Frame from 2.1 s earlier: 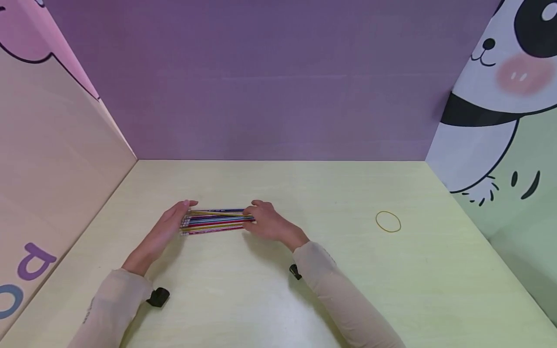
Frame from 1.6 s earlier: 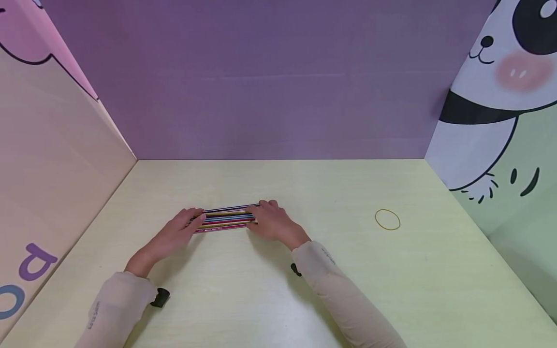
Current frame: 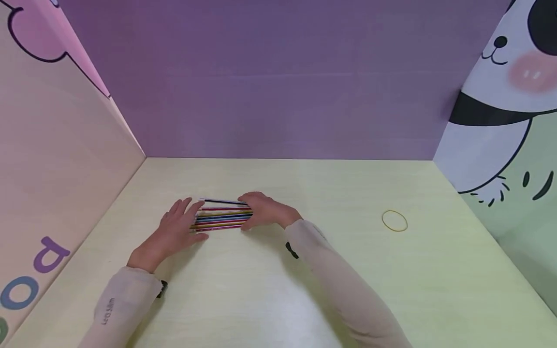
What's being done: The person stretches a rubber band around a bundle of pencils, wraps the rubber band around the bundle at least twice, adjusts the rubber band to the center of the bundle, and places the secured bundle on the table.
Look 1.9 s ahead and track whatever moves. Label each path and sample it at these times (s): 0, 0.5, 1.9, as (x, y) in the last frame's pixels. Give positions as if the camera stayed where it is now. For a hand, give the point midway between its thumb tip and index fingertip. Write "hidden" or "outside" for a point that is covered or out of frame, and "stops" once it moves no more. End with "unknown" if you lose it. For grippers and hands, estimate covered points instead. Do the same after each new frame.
left hand: (200, 218) (193, 210) (179, 194)
right hand: (234, 214) (234, 200) (254, 188)

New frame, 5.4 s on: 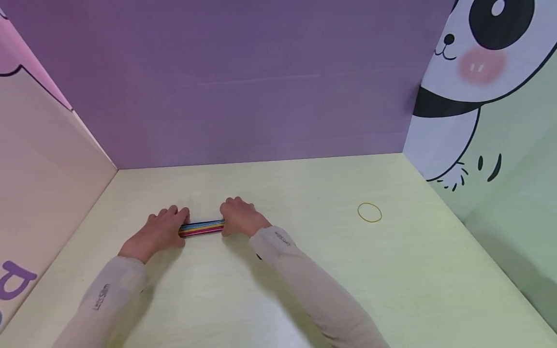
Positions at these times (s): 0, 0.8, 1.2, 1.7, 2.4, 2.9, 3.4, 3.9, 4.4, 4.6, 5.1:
bundle of colorful pencils: (204, 228) (204, 225) (212, 222) (228, 221) (237, 221) (246, 224) (263, 235) stops
left hand: (181, 231) (185, 225) (191, 225) (207, 226) (223, 223) (245, 230) (275, 240) (274, 236) stops
right hand: (221, 227) (220, 225) (228, 220) (247, 217) (250, 218) (239, 196) (248, 206) (252, 202) (250, 187) (251, 196) (275, 211)

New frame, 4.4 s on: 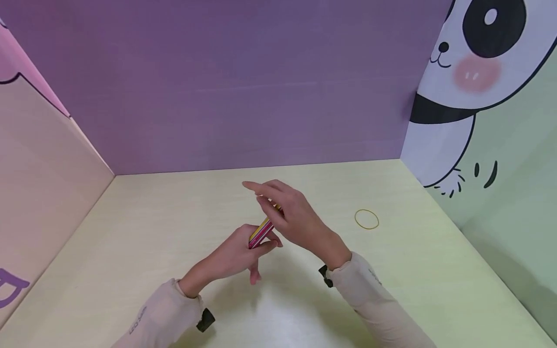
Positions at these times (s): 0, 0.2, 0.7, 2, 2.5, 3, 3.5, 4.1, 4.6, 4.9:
left hand: (270, 245) (270, 245) (268, 243) (261, 239) (264, 241) (250, 240) (255, 235) stops
right hand: (245, 194) (247, 203) (271, 218) (240, 207) (234, 219) (252, 215) (258, 212) (241, 210) (239, 212) (244, 204)

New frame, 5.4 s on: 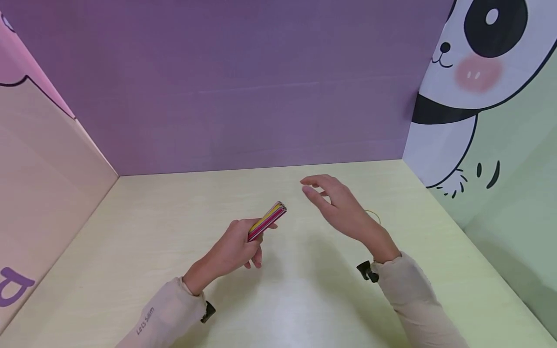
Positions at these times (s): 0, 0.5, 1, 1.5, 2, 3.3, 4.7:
bundle of colorful pencils: (256, 231) (254, 237) (255, 240) (256, 240) stops
yellow rubber band: (372, 216) (372, 216) (372, 216) (372, 216) (367, 218) (361, 211) (346, 195)
left hand: (261, 231) (273, 234) (275, 236) (276, 237) stops
right hand: (293, 186) (325, 184) (343, 193) (353, 205) (362, 214) (354, 193) (335, 179)

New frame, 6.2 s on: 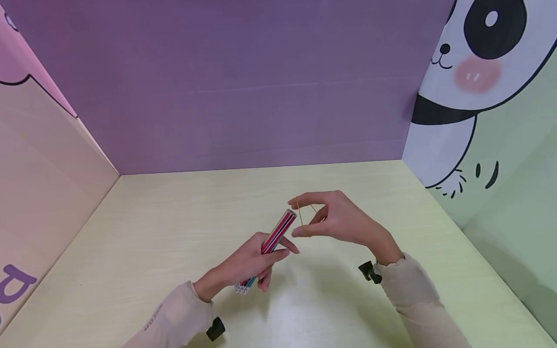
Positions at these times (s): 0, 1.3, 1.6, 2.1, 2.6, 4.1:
bundle of colorful pencils: (267, 249) (272, 253) (270, 251) (266, 246) (261, 241) (253, 231)
yellow rubber band: (305, 214) (283, 242) (279, 240) (282, 240) (280, 235) (278, 217)
left hand: (285, 252) (286, 258) (285, 256) (278, 251) (278, 247) (268, 233)
right hand: (283, 219) (273, 245) (272, 242) (276, 241) (279, 238) (284, 216)

